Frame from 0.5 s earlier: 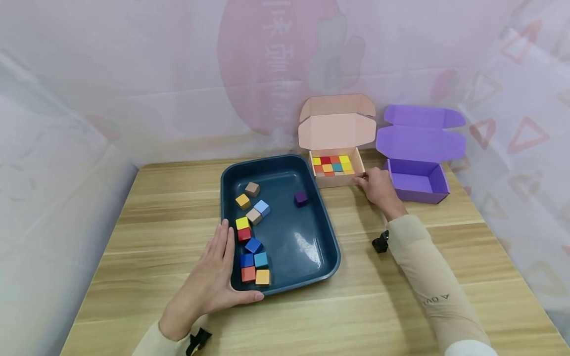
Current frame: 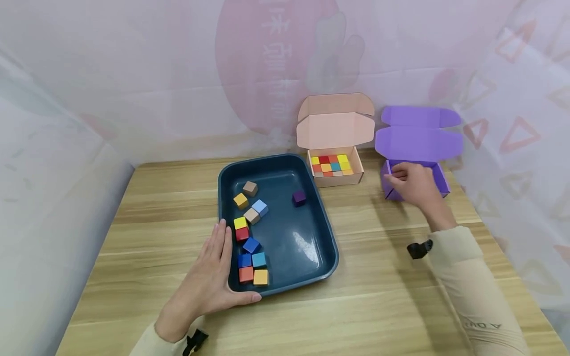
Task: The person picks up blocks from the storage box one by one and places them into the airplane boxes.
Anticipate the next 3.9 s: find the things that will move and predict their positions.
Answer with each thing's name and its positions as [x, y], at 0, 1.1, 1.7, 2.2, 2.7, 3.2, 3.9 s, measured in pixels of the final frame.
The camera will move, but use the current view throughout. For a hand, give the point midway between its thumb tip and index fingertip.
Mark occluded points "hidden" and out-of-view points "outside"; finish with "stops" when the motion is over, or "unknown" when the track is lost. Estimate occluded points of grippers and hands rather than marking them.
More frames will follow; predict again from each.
purple cardboard box: [416, 157] [414, 165] [396, 188] [361, 187] [353, 184] stops
right hand: [381, 174] [434, 198] [419, 220] [386, 214] [376, 211] [343, 199] [292, 202]

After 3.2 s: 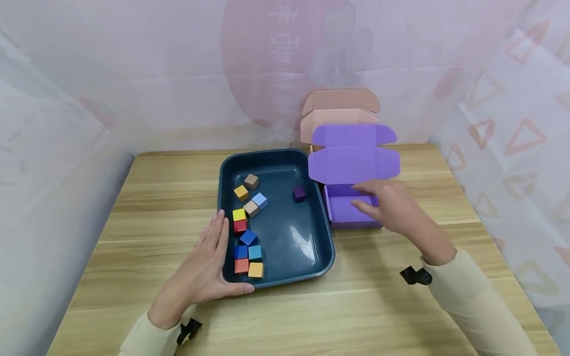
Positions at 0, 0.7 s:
right hand: [345, 196] [293, 197]

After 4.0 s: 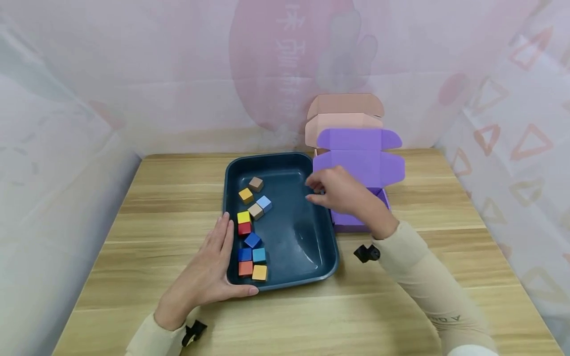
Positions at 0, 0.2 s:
right hand: [299, 194] [280, 191]

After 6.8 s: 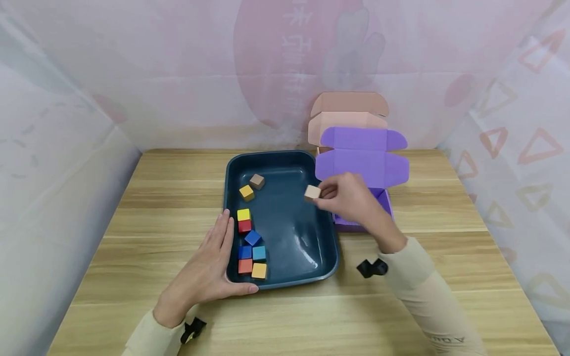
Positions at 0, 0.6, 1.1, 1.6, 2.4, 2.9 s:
beige wooden cube: [312, 194] [348, 208] [342, 216] [339, 218] stops
right hand: [309, 199] [345, 212] [339, 218] [337, 220] [330, 202] [278, 178]

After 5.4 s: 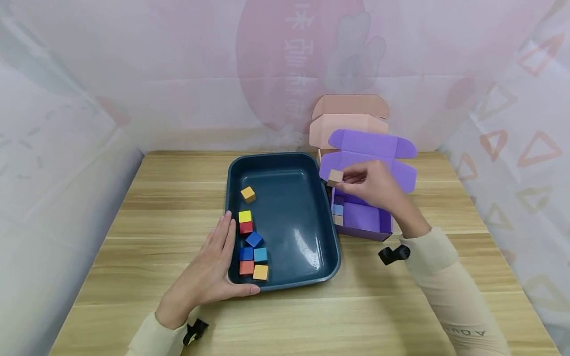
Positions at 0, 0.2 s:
brown wooden cube: [335, 178] [347, 188]
right hand: [331, 183] [343, 193]

